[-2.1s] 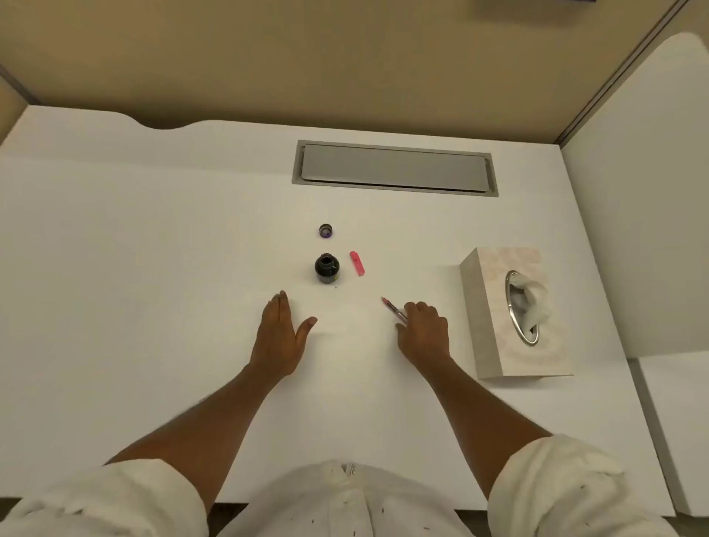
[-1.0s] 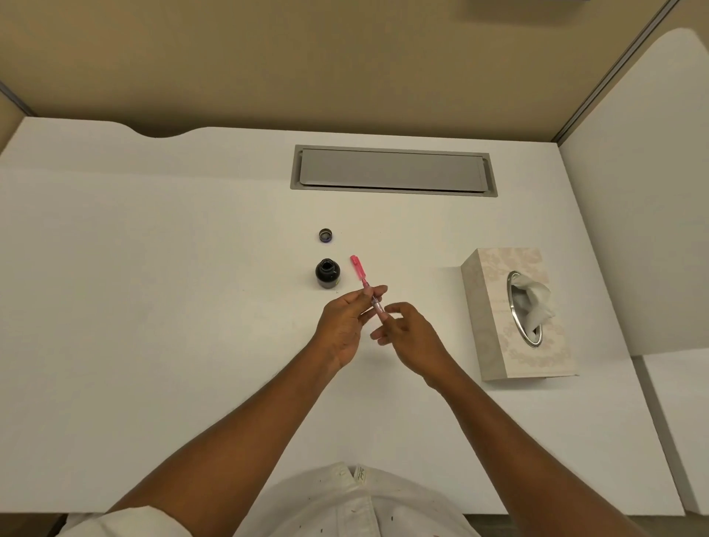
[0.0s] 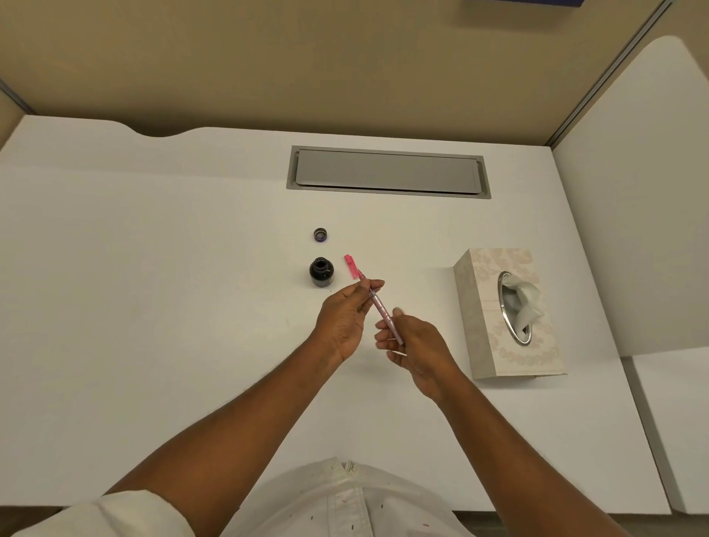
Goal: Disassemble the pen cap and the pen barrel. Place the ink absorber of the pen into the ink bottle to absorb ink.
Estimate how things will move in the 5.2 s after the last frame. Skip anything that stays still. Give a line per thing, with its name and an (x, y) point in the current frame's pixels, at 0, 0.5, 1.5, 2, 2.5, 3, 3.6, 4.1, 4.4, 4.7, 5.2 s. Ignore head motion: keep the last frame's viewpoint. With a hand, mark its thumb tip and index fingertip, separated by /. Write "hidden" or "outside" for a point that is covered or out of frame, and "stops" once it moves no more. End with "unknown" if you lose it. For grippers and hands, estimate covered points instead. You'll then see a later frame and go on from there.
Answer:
pen nib section with red-tipped ink converter: (372, 295) (371, 296) (352, 292) (355, 302) (354, 303) (354, 302) (357, 267) (353, 250) (341, 254) (338, 250) (331, 256)
translucent pen barrel: (390, 323) (388, 322) (406, 326) (409, 311) (407, 309) (406, 311) (406, 311) hidden hidden hidden hidden
left hand: (366, 283)/(379, 283) (363, 284)/(376, 283) (338, 273)/(347, 273) (339, 284)/(347, 283) (339, 286)/(349, 286) (338, 286)/(347, 285) (334, 260)/(348, 257) (329, 288)/(334, 289) (300, 263)/(298, 254) (320, 266)/(317, 251) (322, 265)/(320, 253)
right hand: (386, 316)/(382, 323) (380, 333)/(391, 326) (412, 338)/(413, 341) (417, 323)/(418, 318) (413, 326)/(420, 315) (414, 315)/(428, 304) (350, 267)/(352, 268) (345, 253)/(351, 248) (333, 256)/(338, 252) (329, 254)/(335, 249) (324, 259)/(324, 256)

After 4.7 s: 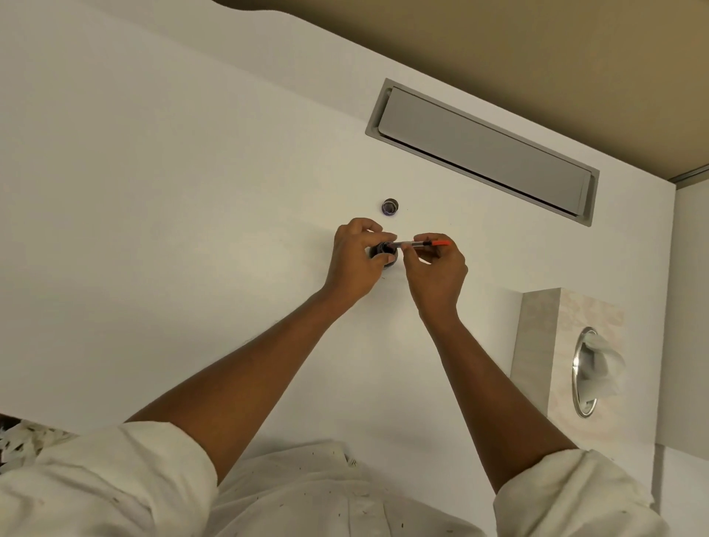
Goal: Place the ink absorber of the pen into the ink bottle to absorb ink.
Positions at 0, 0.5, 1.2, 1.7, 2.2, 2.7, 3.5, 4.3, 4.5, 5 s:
pen nib section with red-tipped ink converter: (420, 244) (407, 247) (400, 243) stops
right hand: (408, 245)/(417, 241) (398, 248)/(401, 246) (398, 247)/(396, 245) (452, 236)/(447, 234) (423, 230)/(424, 230) (418, 236)/(413, 230) (409, 232)/(410, 229) (413, 237)/(411, 230) (415, 236)/(411, 242) (417, 238)/(412, 232)

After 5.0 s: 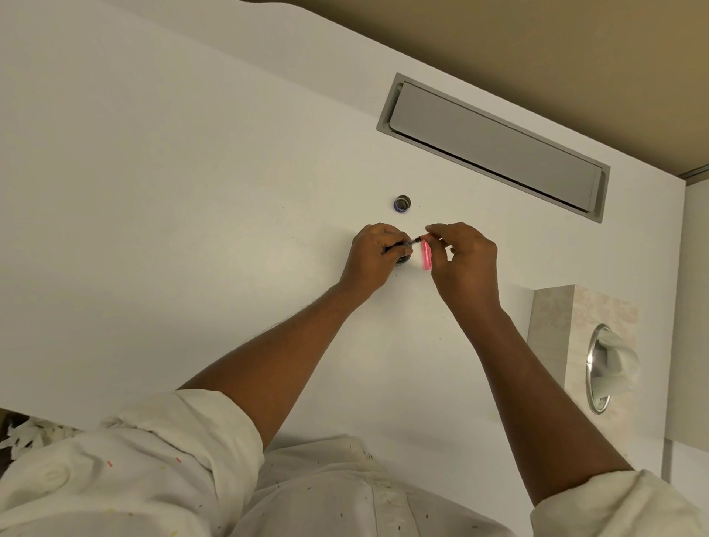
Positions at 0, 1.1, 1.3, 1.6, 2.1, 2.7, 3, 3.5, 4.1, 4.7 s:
right hand: (435, 236)/(429, 229) (433, 230)/(431, 242) (430, 231)/(429, 230) (435, 235)/(427, 239) (423, 230)/(429, 242) (438, 234)/(431, 242) (434, 230)/(435, 249) (435, 234)/(428, 240) (433, 235)/(427, 236) (433, 235)/(427, 228)

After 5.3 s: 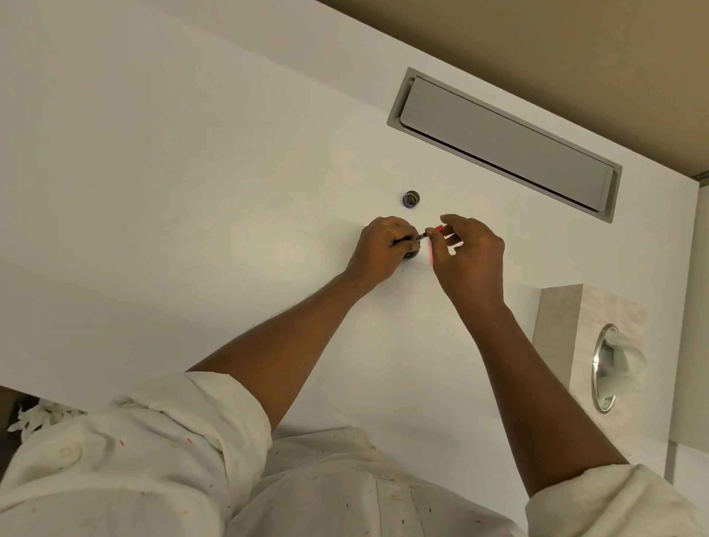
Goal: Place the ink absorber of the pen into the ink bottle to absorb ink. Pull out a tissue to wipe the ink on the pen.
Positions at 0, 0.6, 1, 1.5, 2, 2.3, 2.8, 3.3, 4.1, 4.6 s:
pen nib section with red-tipped ink converter: (420, 236) (421, 236) (421, 235) (421, 237) (420, 236) (420, 237) (421, 236) (427, 233) (452, 239) (468, 253)
left hand: (411, 243)/(413, 241) (410, 243)/(414, 242) (411, 244)/(413, 241) (410, 243)/(414, 241) (410, 244)/(414, 242) (410, 244)/(414, 242) (411, 244)/(414, 241) (417, 246)/(415, 227) (323, 208)/(378, 221) (380, 238)/(402, 255)
right hand: (437, 229)/(439, 222) (440, 228)/(443, 245) (441, 230)/(438, 227) (438, 227)/(441, 246) (439, 230)/(435, 234) (434, 226)/(437, 237) (435, 231)/(434, 225) (442, 230)/(440, 223) (475, 235)/(473, 234) (483, 271)/(485, 266)

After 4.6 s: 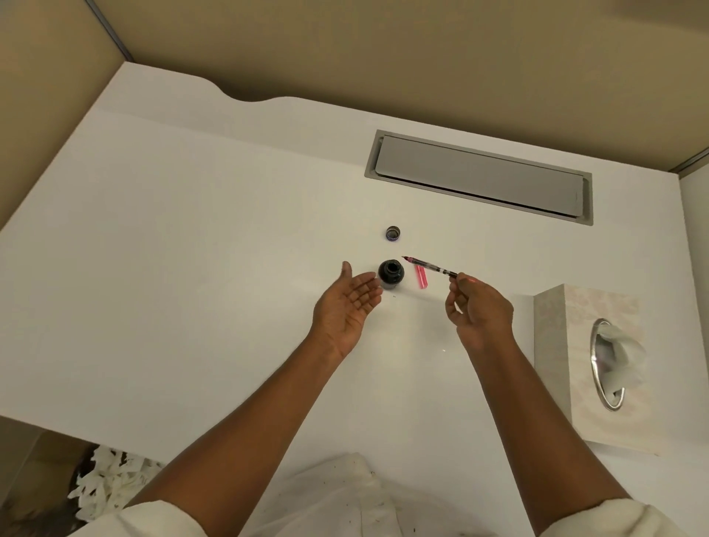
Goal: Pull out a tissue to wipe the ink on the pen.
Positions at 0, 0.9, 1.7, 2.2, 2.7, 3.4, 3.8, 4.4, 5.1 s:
pen nib section with red-tipped ink converter: (436, 269) (459, 277) (504, 323) (503, 328) (507, 333) (502, 336) (504, 340) (498, 343) (437, 369)
white tissue: (622, 360) (622, 360) (622, 360) (628, 357) (657, 362) (658, 367) (692, 381) outside (534, 317)
cream patterned tissue box: (597, 365) (597, 365) (597, 365) (597, 365) (615, 375) (618, 376) (627, 380) stops
left hand: (354, 267)/(377, 279) (444, 270)/(450, 262) (485, 304)/(504, 307) (486, 308)/(504, 310) (492, 314)/(509, 313) (492, 318)/(502, 316) (497, 320)/(504, 319) (502, 325)/(498, 322) (456, 348)/(440, 345)
right hand: (453, 283)/(454, 278) (475, 303)/(473, 295) (660, 387)/(671, 381) (640, 363)/(633, 375) (703, 358)/outside (649, 361)/(656, 360) outside/(700, 356) outside (550, 325)/(545, 306)

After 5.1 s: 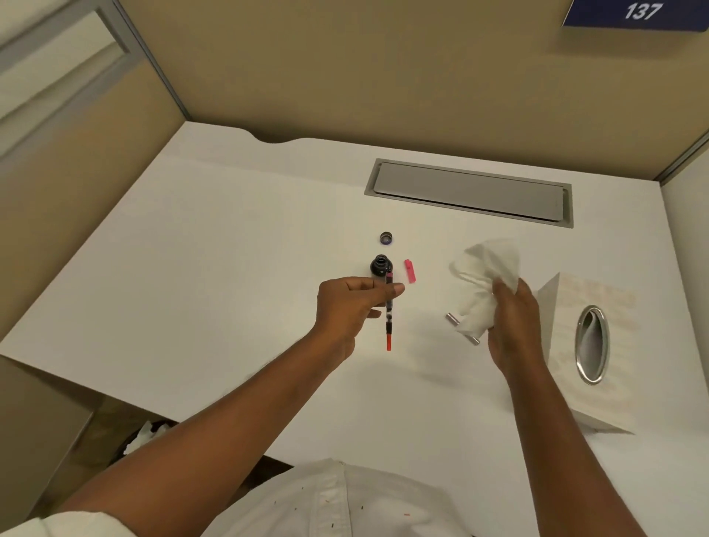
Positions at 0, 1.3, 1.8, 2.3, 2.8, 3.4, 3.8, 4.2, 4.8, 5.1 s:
pen nib section with red-tipped ink converter: (389, 309) (375, 319) (379, 325) (379, 328) (375, 332) (372, 337) (374, 337) (375, 338) (382, 337) (382, 334)
white tissue: (485, 282) (432, 291) (411, 291) (406, 296) (402, 305) (402, 313) (402, 314) (401, 315) (422, 307) (427, 312)
left hand: (403, 291)/(392, 291) (398, 304)/(383, 308) (403, 309)/(390, 312) (402, 311)/(388, 314) (401, 314)/(377, 324) (393, 328)/(376, 330) (399, 328)/(378, 330) (397, 329)/(377, 332) (408, 332)/(391, 330) (410, 328)/(389, 326)
right hand: (497, 287)/(492, 271) (423, 297)/(435, 281) (407, 301)/(414, 277) (427, 285)/(402, 284) (404, 300)/(402, 289) (400, 308)/(393, 290) (401, 305)/(396, 293) (400, 307)/(397, 296) (422, 302)/(418, 289) (428, 315)/(428, 298)

